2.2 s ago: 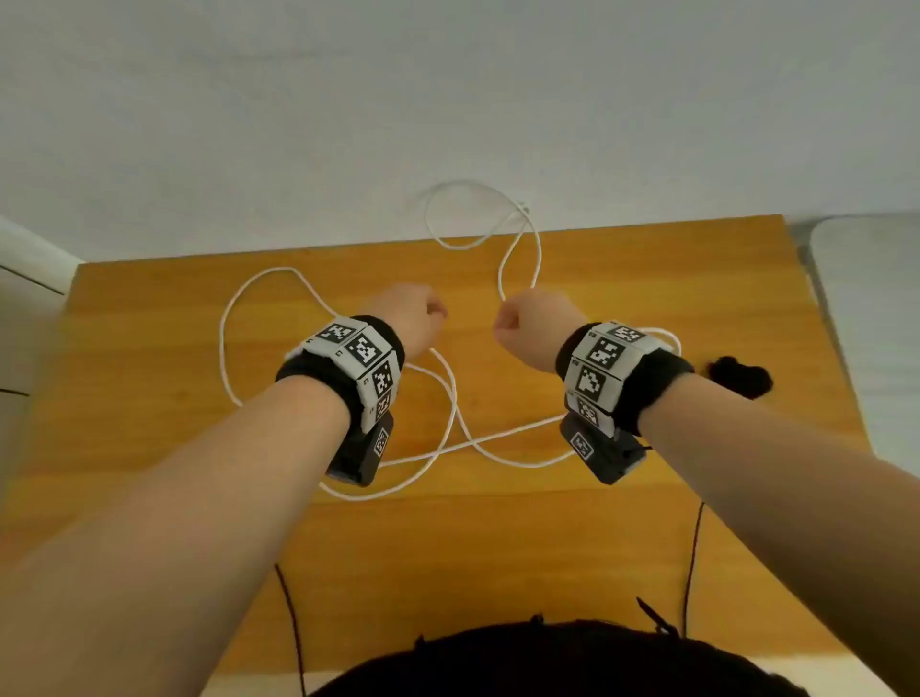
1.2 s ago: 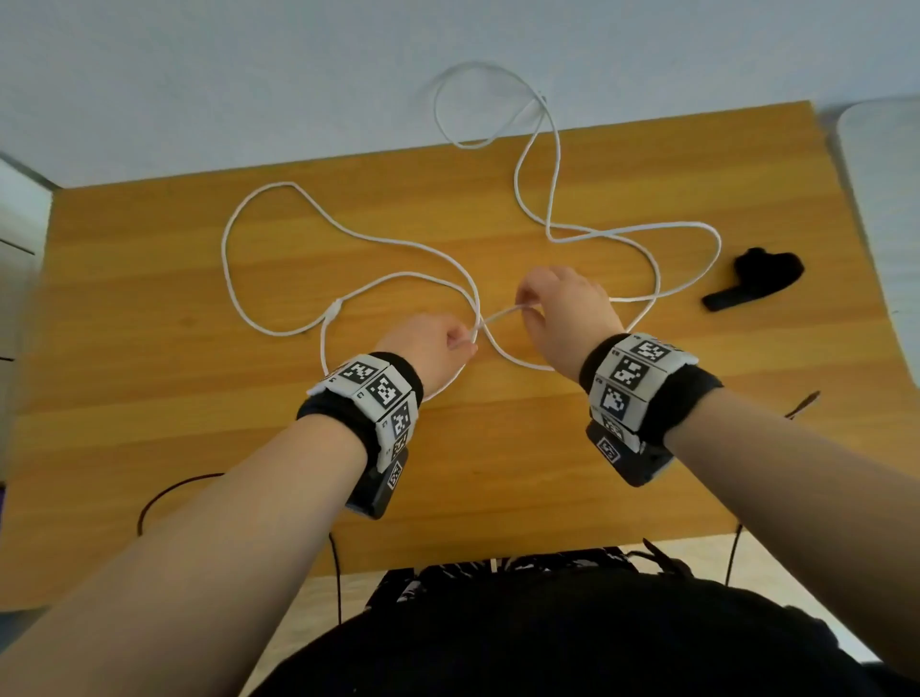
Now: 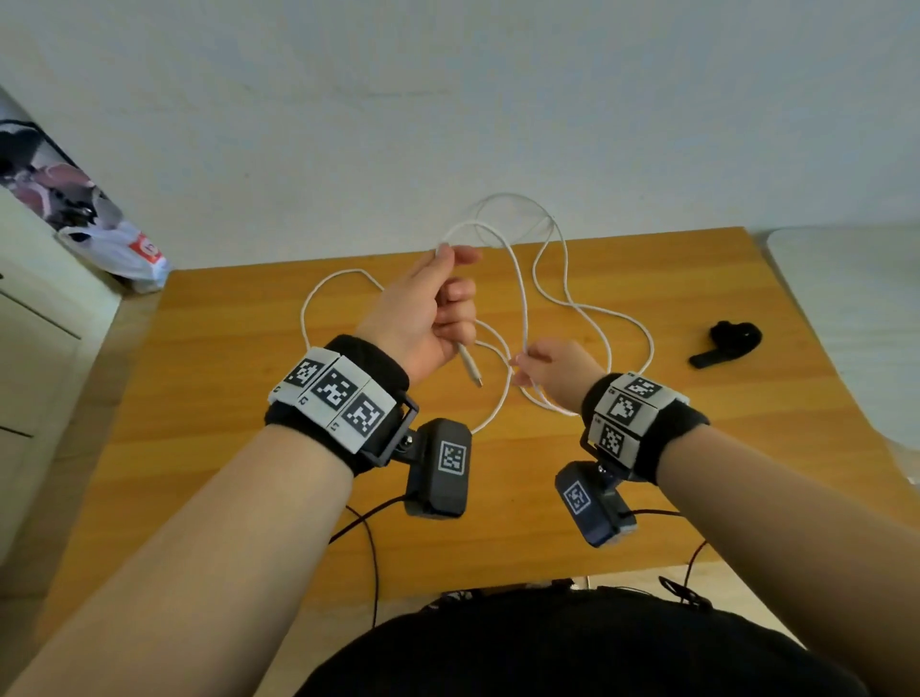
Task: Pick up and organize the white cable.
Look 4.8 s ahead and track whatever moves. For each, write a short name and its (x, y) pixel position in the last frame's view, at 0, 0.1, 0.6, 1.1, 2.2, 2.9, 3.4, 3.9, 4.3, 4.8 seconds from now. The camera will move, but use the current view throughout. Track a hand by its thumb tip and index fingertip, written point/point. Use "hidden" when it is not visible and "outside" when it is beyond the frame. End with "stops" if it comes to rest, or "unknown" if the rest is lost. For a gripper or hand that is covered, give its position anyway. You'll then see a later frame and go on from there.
white cable: (525, 308) (520, 297) (515, 325) (529, 296) (547, 346) (555, 324) (563, 307) (588, 303) (583, 297) (553, 302)
left hand: (448, 245)/(475, 260) (450, 229)/(480, 230) (520, 253)/(532, 222) (557, 294)/(540, 227) (558, 322)/(561, 326) (573, 325)/(553, 352) (552, 305)/(555, 337) (509, 258)/(526, 282) (496, 251)/(521, 272) (485, 240)/(509, 255)
right hand: (517, 354)/(512, 369) (525, 372)/(520, 391) (548, 368)/(570, 397) (555, 369)/(536, 362) (570, 335)/(592, 329) (576, 312)/(574, 315) (582, 310)/(580, 315) (602, 332)/(599, 337) (602, 323)/(598, 329) (569, 381)/(535, 343)

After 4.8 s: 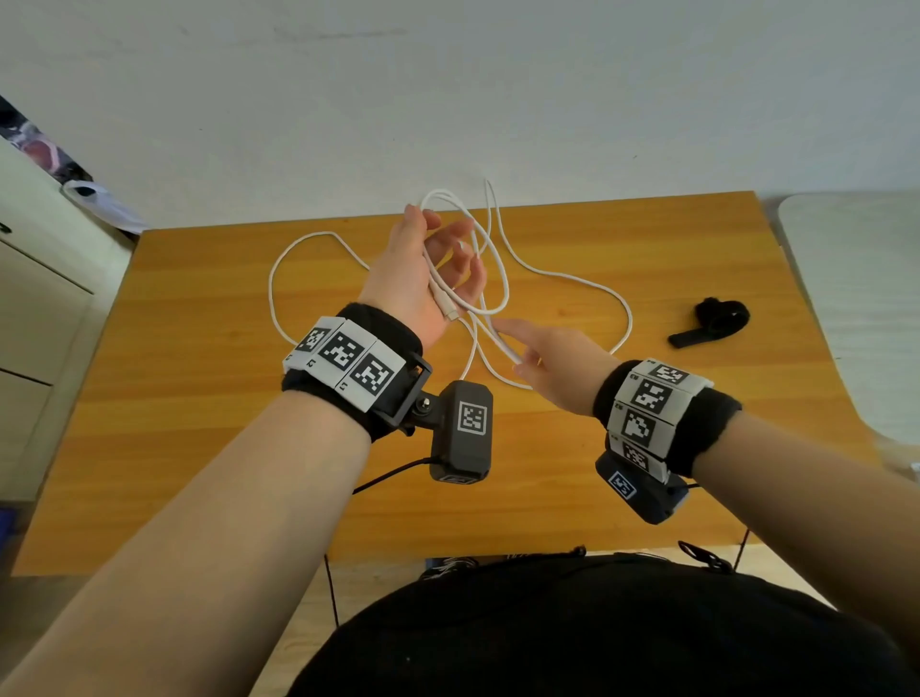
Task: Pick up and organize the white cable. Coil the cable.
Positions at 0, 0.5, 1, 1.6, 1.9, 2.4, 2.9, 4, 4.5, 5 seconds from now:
white cable: (502, 276) (494, 281) (477, 266) (454, 269) (470, 334) (503, 322) (514, 308) (532, 308) (507, 293) (506, 301)
left hand: (417, 206)/(441, 224) (394, 192)/(418, 207) (377, 178)/(403, 191) (425, 190)/(446, 217) (464, 218)/(484, 241) (492, 266)/(501, 293) (505, 277)/(509, 307) (474, 239)/(487, 260) (438, 231)/(455, 253) (429, 212)/(445, 236)
right hand: (516, 360)/(486, 319) (534, 337)/(539, 370) (553, 357)/(539, 350) (516, 343)/(496, 335) (488, 332)/(477, 324) (497, 325)/(532, 319) (551, 297)/(558, 301) (560, 303)/(562, 319) (572, 278)/(580, 287) (553, 319)/(555, 335)

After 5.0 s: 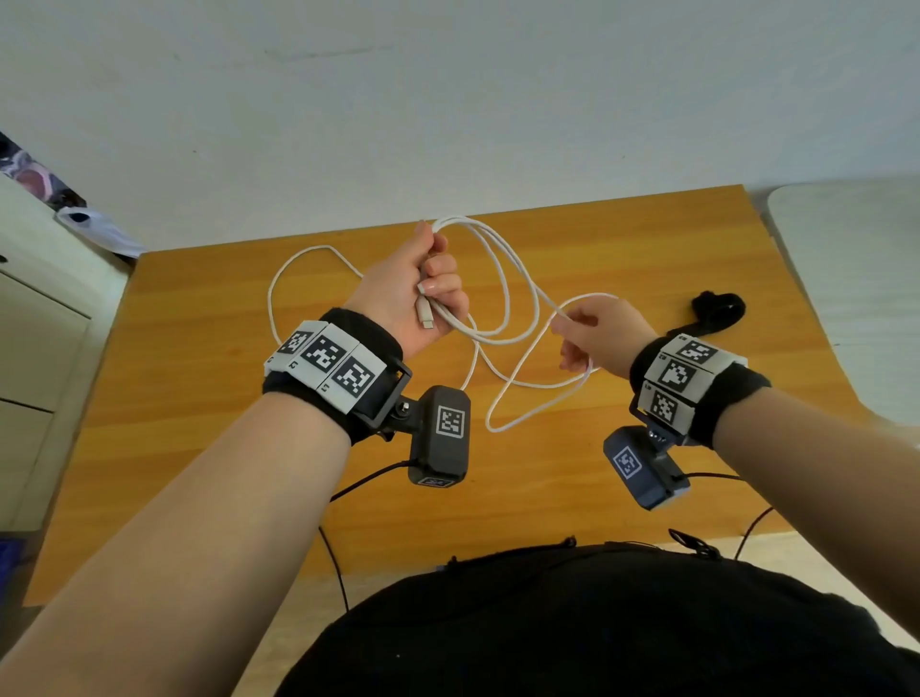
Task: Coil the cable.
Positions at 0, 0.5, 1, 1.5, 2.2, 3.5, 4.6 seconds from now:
white cable: (506, 305) (499, 304) (503, 309) (489, 324) (485, 269) (479, 320) (529, 326)
left hand: (426, 222)/(443, 244) (413, 217)/(435, 235) (417, 226)/(443, 242) (447, 228)/(470, 244) (506, 259)/(507, 265) (481, 268)/(479, 291) (525, 290)/(515, 329)
right hand: (553, 320)/(556, 336) (594, 297)/(572, 318) (586, 304)/(573, 331) (553, 351)/(537, 354) (511, 365)/(506, 354) (542, 334)/(541, 350) (561, 286)/(534, 273)

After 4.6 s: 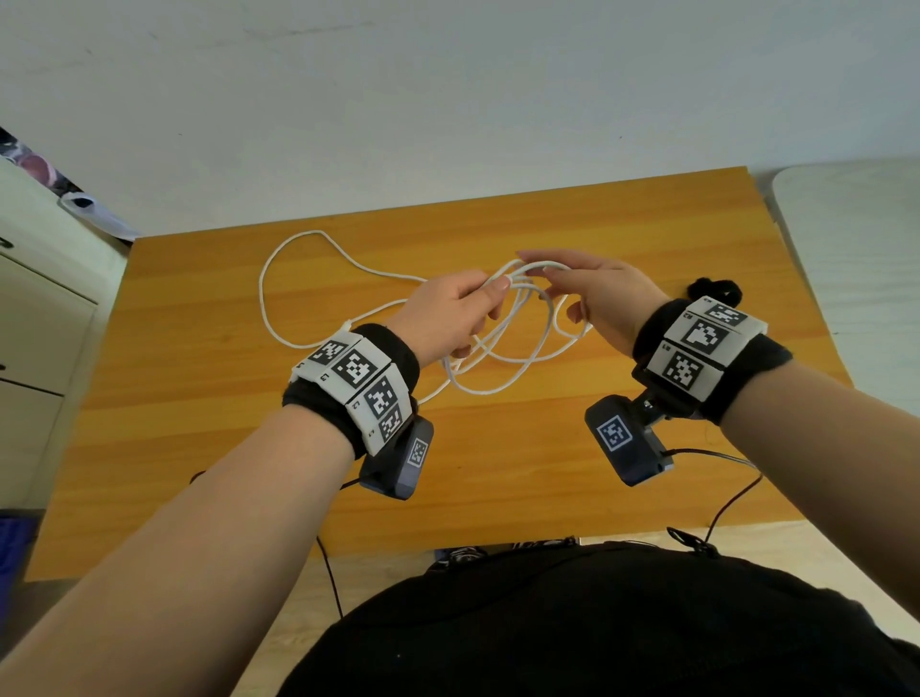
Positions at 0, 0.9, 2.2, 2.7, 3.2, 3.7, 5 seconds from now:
white cable: (510, 313) (564, 287) (451, 257) (437, 258) (406, 263) (421, 221) (429, 259)
left hand: (505, 277)/(494, 316) (500, 220)/(511, 259) (375, 150)/(388, 174) (371, 157)/(373, 174) (388, 164)/(389, 182) (430, 210)/(432, 227) (411, 224)/(407, 256)
right hand: (544, 272)/(518, 259) (570, 295)/(568, 305) (516, 328)/(523, 340) (534, 317)/(494, 312) (509, 303)/(459, 288) (491, 299)/(453, 281) (560, 242)/(540, 216)

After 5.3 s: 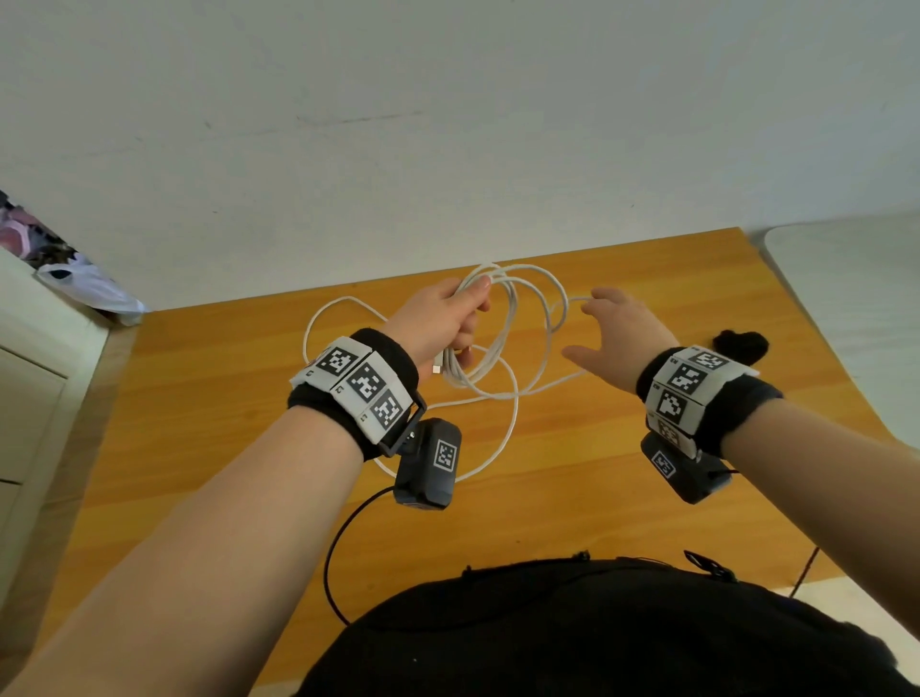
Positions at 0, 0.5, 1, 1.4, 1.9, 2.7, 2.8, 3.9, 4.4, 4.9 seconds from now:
white cable: (506, 328) (519, 334) (520, 323) (508, 325) (511, 334) (483, 323) (486, 326) (481, 324) (491, 326) (503, 313)
left hand: (489, 279)/(488, 308) (500, 287)/(497, 316) (468, 241)/(477, 272) (461, 244)/(470, 275) (472, 253)/(487, 279) (428, 241)/(450, 258) (433, 241)/(455, 261) (494, 258)/(504, 260) (506, 277)/(512, 283) (505, 279)/(511, 285)
right hand: (566, 346)/(581, 302) (577, 281)/(568, 294) (553, 340)/(554, 348) (571, 312)/(564, 315) (570, 319)/(565, 323) (599, 322)/(581, 322) (592, 318)/(585, 315) (543, 340)/(517, 328) (515, 313)/(543, 319) (533, 299)/(553, 311)

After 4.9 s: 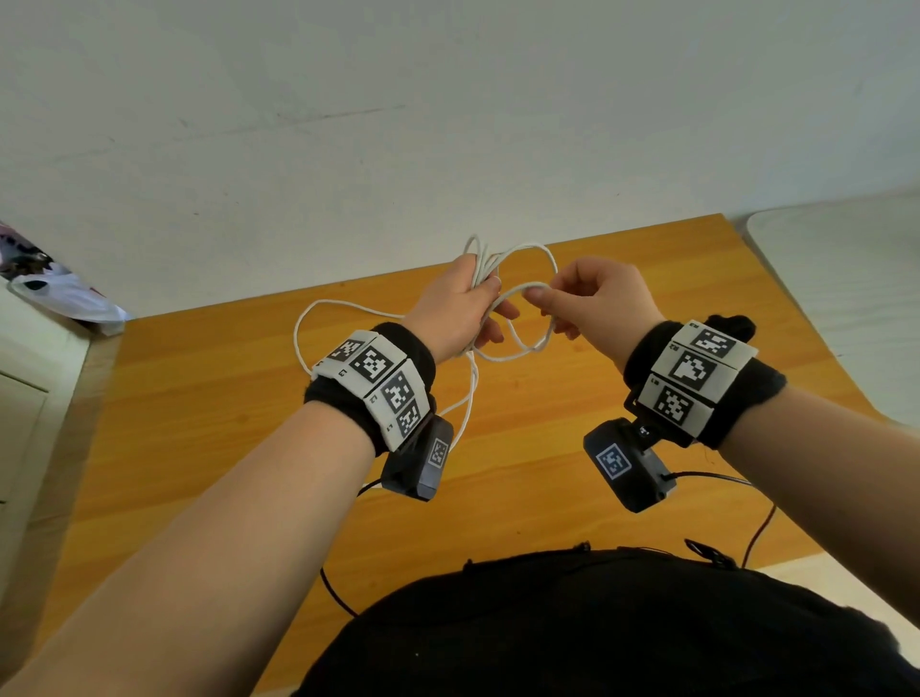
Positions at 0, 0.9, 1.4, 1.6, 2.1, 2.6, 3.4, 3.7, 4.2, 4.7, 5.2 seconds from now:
white cable: (496, 305) (466, 307) (470, 318) (478, 273) (469, 297) (514, 319) (529, 310) (524, 291) (539, 287) (531, 258) (534, 260)
left hand: (496, 270)/(503, 276) (441, 236)/(453, 242) (465, 237)/(467, 248) (497, 265)/(493, 274) (459, 240)/(455, 250) (502, 268)/(514, 316) (479, 225)/(484, 266) (452, 200)/(473, 237) (453, 200)/(485, 228) (421, 181)/(465, 204) (440, 174)/(481, 197)
right hand: (525, 289)/(546, 300) (536, 298)/(539, 257) (523, 325)/(504, 325) (507, 332)/(509, 322) (515, 384)/(508, 382) (556, 269)/(535, 250) (556, 288)/(553, 293) (524, 351)/(528, 345) (583, 314)/(580, 319) (592, 344)/(597, 346) (608, 295)/(591, 309)

